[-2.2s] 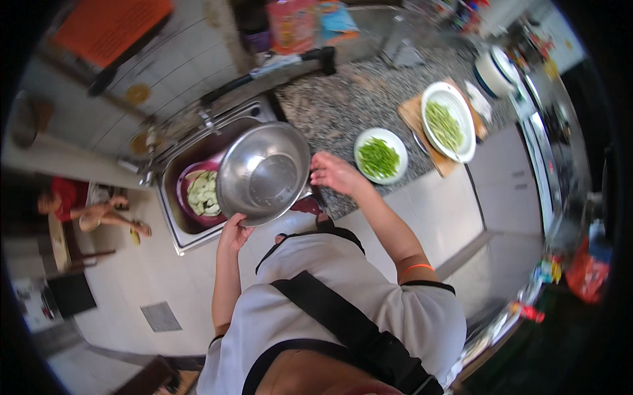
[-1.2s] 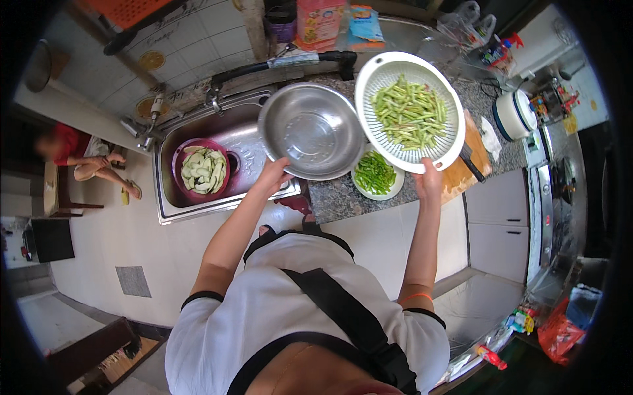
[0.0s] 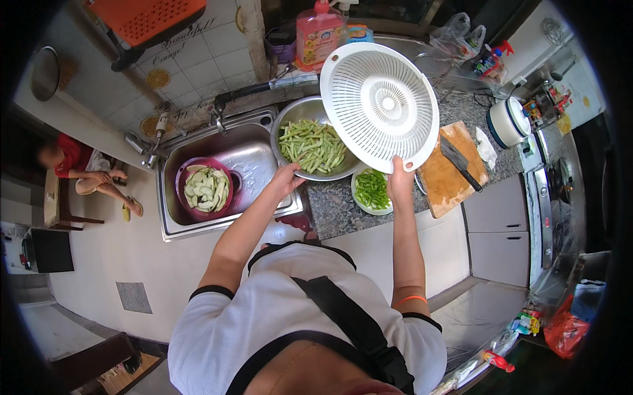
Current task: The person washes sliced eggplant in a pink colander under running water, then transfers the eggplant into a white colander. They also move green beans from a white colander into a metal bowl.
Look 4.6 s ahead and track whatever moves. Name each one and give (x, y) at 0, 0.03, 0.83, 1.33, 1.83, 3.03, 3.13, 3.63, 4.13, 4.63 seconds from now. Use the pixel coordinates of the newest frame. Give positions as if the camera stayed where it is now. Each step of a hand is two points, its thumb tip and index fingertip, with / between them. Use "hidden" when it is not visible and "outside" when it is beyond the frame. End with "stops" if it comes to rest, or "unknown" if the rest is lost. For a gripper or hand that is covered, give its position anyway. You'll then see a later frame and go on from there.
stainless steel bowl: (312, 139) (313, 138) (323, 128) (329, 123) stops
white plastic colander: (380, 107) (382, 107) (331, 119) (207, 188) (231, 175) (233, 170) (234, 171) (221, 168) stops
pink plastic basin: (205, 188) (205, 188) (205, 188) (205, 188) (227, 187) (193, 192) (195, 193) (217, 193) (222, 197) (204, 203)
cut green beans: (312, 145) (312, 144) (319, 135) (323, 129) stops
sliced eggplant: (206, 188) (206, 188) (206, 188) (206, 188) (228, 187) (193, 195) (195, 196) (217, 196) (233, 176) (226, 181)
left hand: (299, 166)/(302, 163) (300, 166)/(303, 163) (276, 156)/(281, 157) (191, 208)/(208, 202) (215, 207)/(218, 207) (185, 218)/(187, 215) (188, 218)/(191, 215) (202, 206)/(198, 201) (221, 172)/(198, 156) (195, 186)/(173, 172)
right hand: (394, 157)/(402, 145) (395, 158)/(402, 145) (364, 162)/(364, 149) (268, 198)/(263, 194) (278, 199)/(278, 195) (264, 186)/(267, 188) (267, 185)/(277, 187) (242, 209)/(242, 201) (243, 209)/(234, 214) (232, 213)/(229, 215)

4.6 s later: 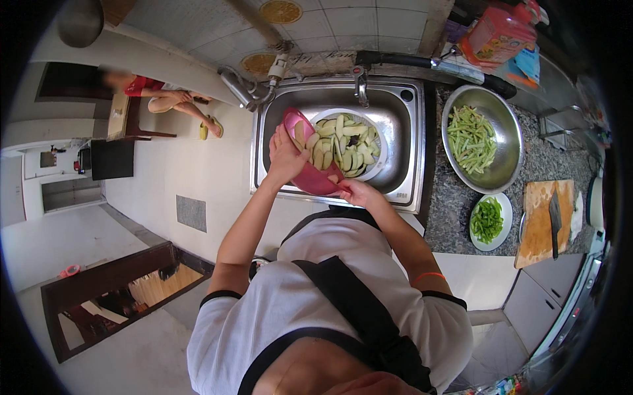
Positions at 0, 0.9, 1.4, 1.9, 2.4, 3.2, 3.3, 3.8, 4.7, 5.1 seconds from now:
white plastic colander: (348, 145) (348, 145) (348, 145) (348, 145) (348, 145) (348, 145) (339, 145) (342, 143) (328, 141) (308, 153)
pink plastic basin: (310, 163) (310, 153) (297, 155) (308, 149) (308, 143) (283, 140) (280, 139) (269, 141) hidden hidden
sliced eggplant: (342, 145) (329, 136) (344, 138) (356, 141) (355, 140) (347, 143) (347, 144) (347, 143) (334, 138) (315, 146)
left hand: (310, 151)/(282, 125) (287, 185)/(281, 166) (278, 184)/(260, 159) (283, 171)/(263, 153) (283, 168)/(266, 146) (264, 169)/(247, 147) (260, 171)/(244, 149) (250, 170)/(233, 149) (310, 165)/(308, 154) (288, 174)/(297, 165)
right hand: (339, 182)/(334, 182) (287, 177)/(275, 166) (307, 150)/(300, 141) (330, 156)/(325, 144) (320, 171)/(311, 159) (358, 148)/(363, 134) (374, 149)/(385, 135) (369, 160)/(375, 149) (351, 172)/(364, 160) (346, 171)/(351, 158)

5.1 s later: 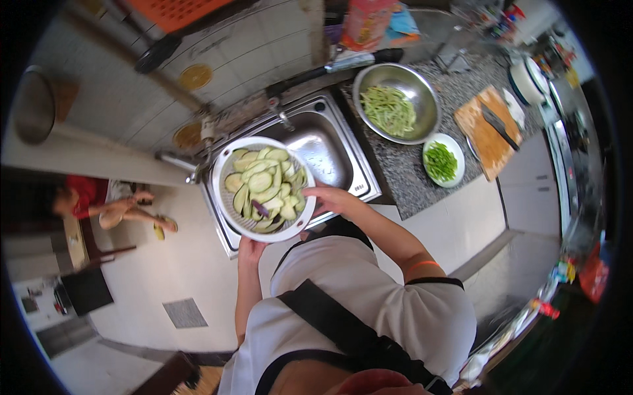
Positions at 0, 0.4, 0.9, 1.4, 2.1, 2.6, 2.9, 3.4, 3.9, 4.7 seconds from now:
white plastic colander: (264, 189) (259, 211) (267, 220) (447, 148) (504, 146) (463, 96) (449, 84) stops
sliced eggplant: (265, 188) (258, 205) (272, 210) (431, 141) (497, 145) (459, 97) (449, 86) stops
left hand: (254, 224)/(258, 213) (234, 253)/(240, 231) (237, 246)/(247, 232) (302, 215)/(306, 208) (372, 142)/(374, 141) (359, 198)/(356, 192) (348, 255)/(347, 250) (350, 261)/(348, 256) (358, 259)/(358, 254) (365, 247)/(365, 243)
right hand: (303, 193)/(301, 182) (295, 220)/(285, 208) (315, 230)/(311, 202) (445, 187)/(437, 166) (495, 176)/(488, 167) (469, 116)/(460, 111) (460, 104)/(452, 101) (475, 117)/(471, 116) (503, 156)/(502, 154) (500, 146)/(501, 137)

